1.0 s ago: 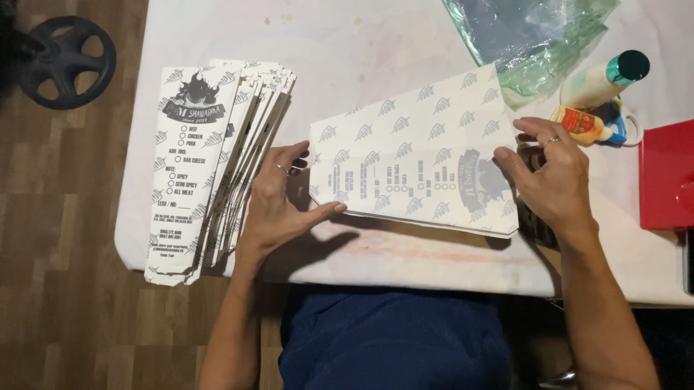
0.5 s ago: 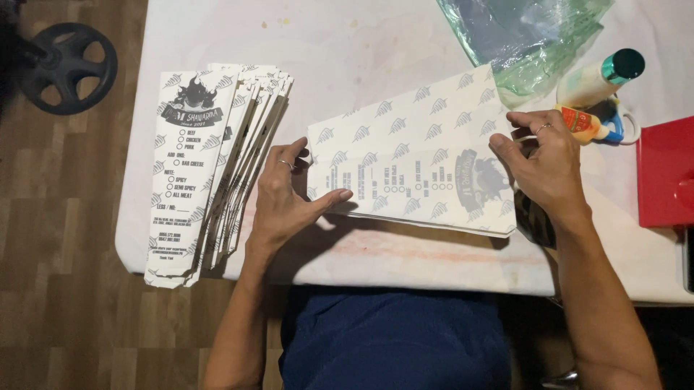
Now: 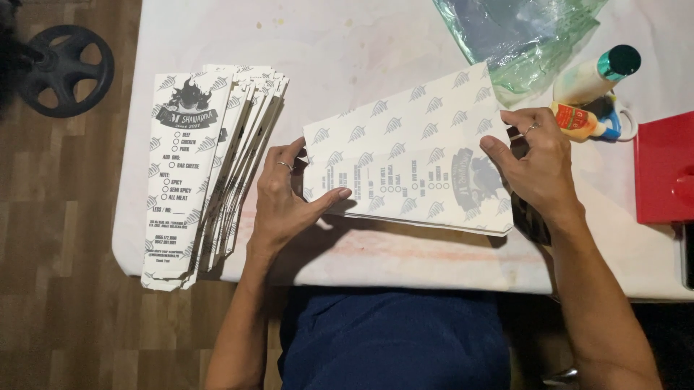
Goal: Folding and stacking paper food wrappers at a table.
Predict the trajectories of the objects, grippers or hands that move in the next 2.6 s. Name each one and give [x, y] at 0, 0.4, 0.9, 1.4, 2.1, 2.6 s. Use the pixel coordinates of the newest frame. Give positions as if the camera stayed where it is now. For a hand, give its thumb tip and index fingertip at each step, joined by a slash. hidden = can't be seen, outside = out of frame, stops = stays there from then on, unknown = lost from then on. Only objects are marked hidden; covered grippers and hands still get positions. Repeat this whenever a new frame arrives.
left hand: [344, 192]/[303, 138] [342, 198]/[293, 134] [327, 211]/[305, 157] [329, 209]/[309, 161] [330, 214]/[315, 174] [330, 215]/[314, 176]
right hand: [485, 140]/[501, 115] [489, 138]/[507, 111] [500, 207]/[511, 168] [494, 236]/[510, 177] [452, 228]/[455, 212] [438, 222]/[448, 217]

